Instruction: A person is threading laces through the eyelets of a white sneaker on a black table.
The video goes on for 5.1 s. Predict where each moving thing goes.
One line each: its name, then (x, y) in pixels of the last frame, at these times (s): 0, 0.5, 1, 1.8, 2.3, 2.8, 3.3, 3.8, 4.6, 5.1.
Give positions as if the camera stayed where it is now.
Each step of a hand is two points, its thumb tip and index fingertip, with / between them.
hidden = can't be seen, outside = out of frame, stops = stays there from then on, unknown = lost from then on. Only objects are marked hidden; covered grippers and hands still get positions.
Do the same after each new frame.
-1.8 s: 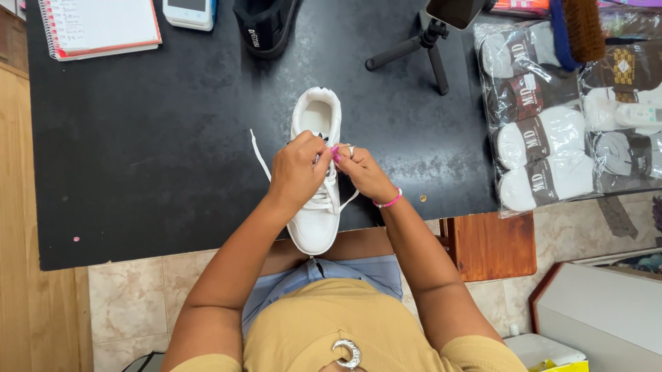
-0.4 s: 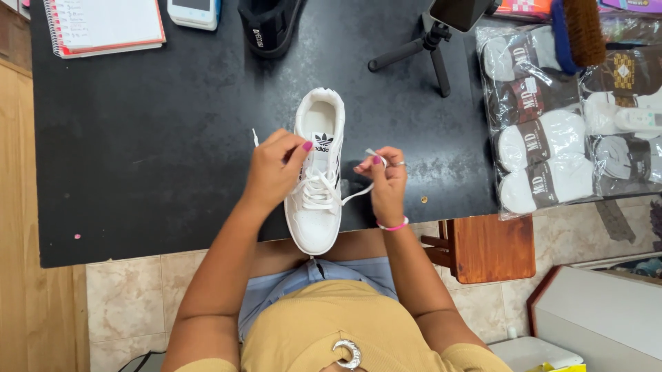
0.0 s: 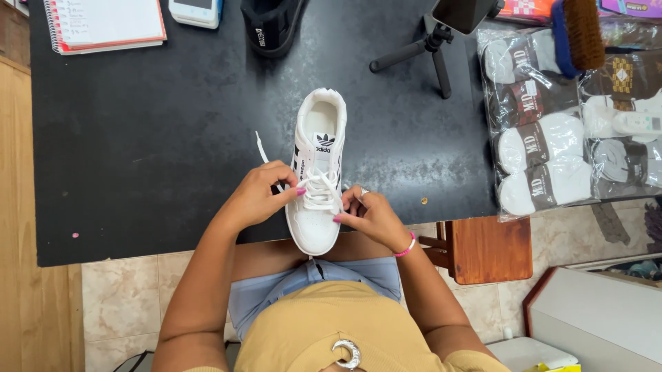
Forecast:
left hand: (299, 191)/(294, 189) (315, 146)/(317, 128) (292, 168)/(293, 164) (309, 168)/(302, 174) (308, 187)/(306, 192) (304, 169)/(299, 175) (294, 167)/(292, 176) (294, 217)/(289, 217) (287, 230)/(280, 221) (301, 173)/(297, 177)
right hand: (334, 220)/(342, 209) (318, 167)/(314, 154) (348, 65)/(346, 54) (321, 172)/(319, 159) (324, 168)/(312, 154) (325, 169)/(306, 156) (326, 165)/(305, 154) stops

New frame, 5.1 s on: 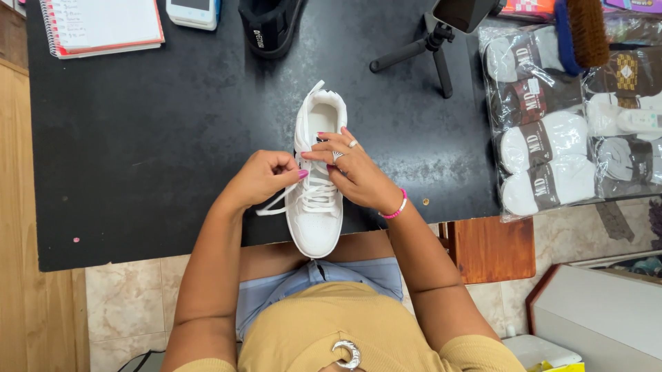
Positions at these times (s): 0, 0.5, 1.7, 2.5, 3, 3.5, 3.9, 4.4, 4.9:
white shoelace: (312, 189) (315, 189) (316, 188) (318, 192) (318, 192) (322, 192) (320, 194) (323, 197) (326, 195)
left hand: (301, 177)/(297, 181) (305, 176)/(291, 178) (279, 152)/(267, 143) (329, 151)/(325, 153) (332, 153)/(324, 160) stops
right hand: (330, 166)/(303, 155) (330, 168)/(303, 155) (343, 152)/(330, 145) (333, 179)/(341, 190) (333, 177)/(343, 184) (342, 174)/(347, 189) (333, 181)/(346, 190) (323, 182)/(345, 186) (352, 213)/(375, 221)

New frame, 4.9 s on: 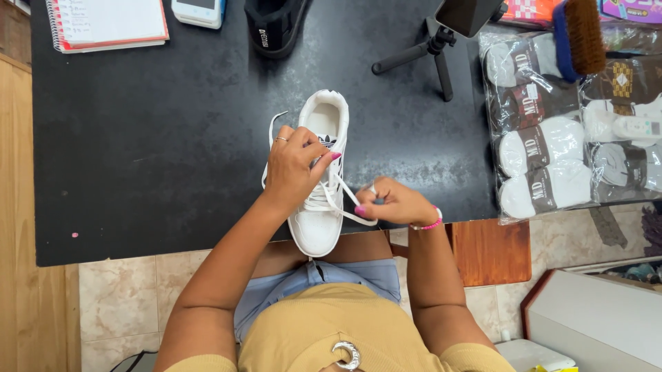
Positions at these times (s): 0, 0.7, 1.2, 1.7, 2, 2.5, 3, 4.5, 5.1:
white shoelace: (329, 194) (326, 196) (326, 195) (327, 196) (327, 196) (328, 198) (322, 194) (324, 167) (326, 165)
left hand: (334, 151)/(327, 158) (333, 151)/(325, 158) (333, 150)/(325, 157) (331, 155)/(326, 159) (330, 154)/(326, 159) (330, 155)/(325, 160) (300, 176)/(286, 168) (287, 191)/(276, 151) (300, 175)/(310, 167)
right hand: (355, 213)/(377, 221) (339, 184)/(352, 191) (339, 185)/(350, 175) (333, 176)/(349, 182) (335, 169)/(342, 184) (340, 175)/(348, 191) (354, 191)/(359, 185) (339, 115)/(346, 126) (312, 46)/(324, 54)

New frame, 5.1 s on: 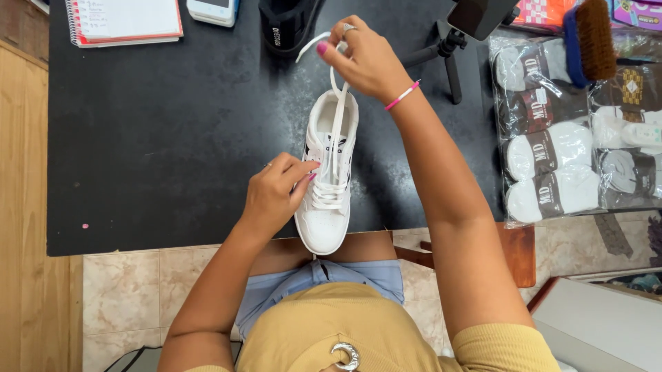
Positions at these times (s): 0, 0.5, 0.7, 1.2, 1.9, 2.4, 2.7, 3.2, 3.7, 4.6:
white shoelace: (331, 165) (329, 188) (328, 188) (327, 189) (326, 188) (324, 190) (323, 186) (321, 193) stops
left hand: (305, 175)/(316, 166) (321, 170)/(318, 177) (322, 174)/(316, 180) (321, 177)/(306, 184) (321, 197)/(314, 206) (314, 177)/(307, 188) (335, 214)/(326, 217) (315, 178)/(308, 187) (312, 173)/(298, 183) (317, 185)/(297, 190)
right hand: (321, 47)/(332, 56) (323, 161)/(327, 159) (328, 164)/(330, 163) (336, 164)/(322, 162) (335, 163)/(333, 172) (337, 164)/(312, 159) (337, 164)/(313, 162) (334, 165)/(314, 163) (335, 164)/(311, 160) (335, 163)/(310, 159)

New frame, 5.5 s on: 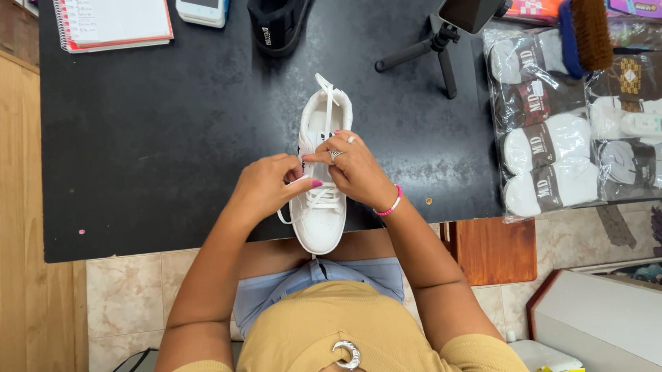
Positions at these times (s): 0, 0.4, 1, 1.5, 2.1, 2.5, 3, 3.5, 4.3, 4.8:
left hand: (314, 185)/(297, 181) (309, 177)/(302, 185) (299, 168)/(291, 185) (296, 164)/(290, 184) (303, 169)/(298, 185) (302, 170)/(298, 183) (306, 170)/(300, 183) (306, 171)/(300, 181) (293, 169)/(293, 185) (280, 163)/(278, 161)
right hand: (332, 162)/(307, 158) (330, 162)/(307, 159) (330, 162)/(305, 158) (328, 162)/(305, 159) (318, 172)/(321, 165) (314, 179)/(315, 173) (313, 178)/(318, 173) (311, 176)/(316, 173) (309, 179)/(312, 171) (344, 172)/(350, 168)

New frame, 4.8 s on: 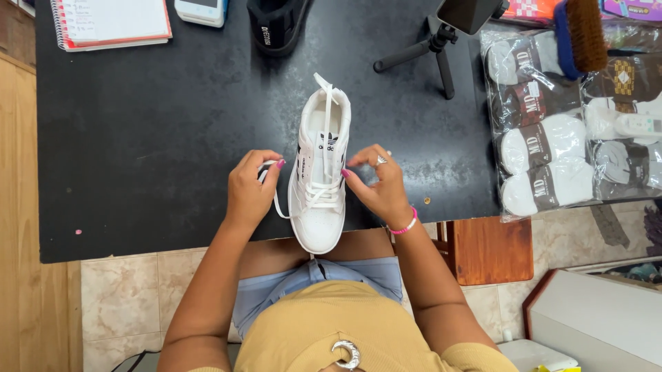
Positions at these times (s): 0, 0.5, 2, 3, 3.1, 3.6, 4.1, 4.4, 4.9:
left hand: (279, 163)/(278, 160) (328, 177)/(321, 182) (331, 166)/(327, 171) stops
right hand: (344, 172)/(350, 167) (333, 189)/(345, 195) (333, 181)/(347, 190) (331, 182)/(347, 190) (331, 186)/(347, 193) (329, 184)/(352, 190) (320, 231)/(335, 235) (329, 185)/(354, 193) (336, 185)/(348, 193)

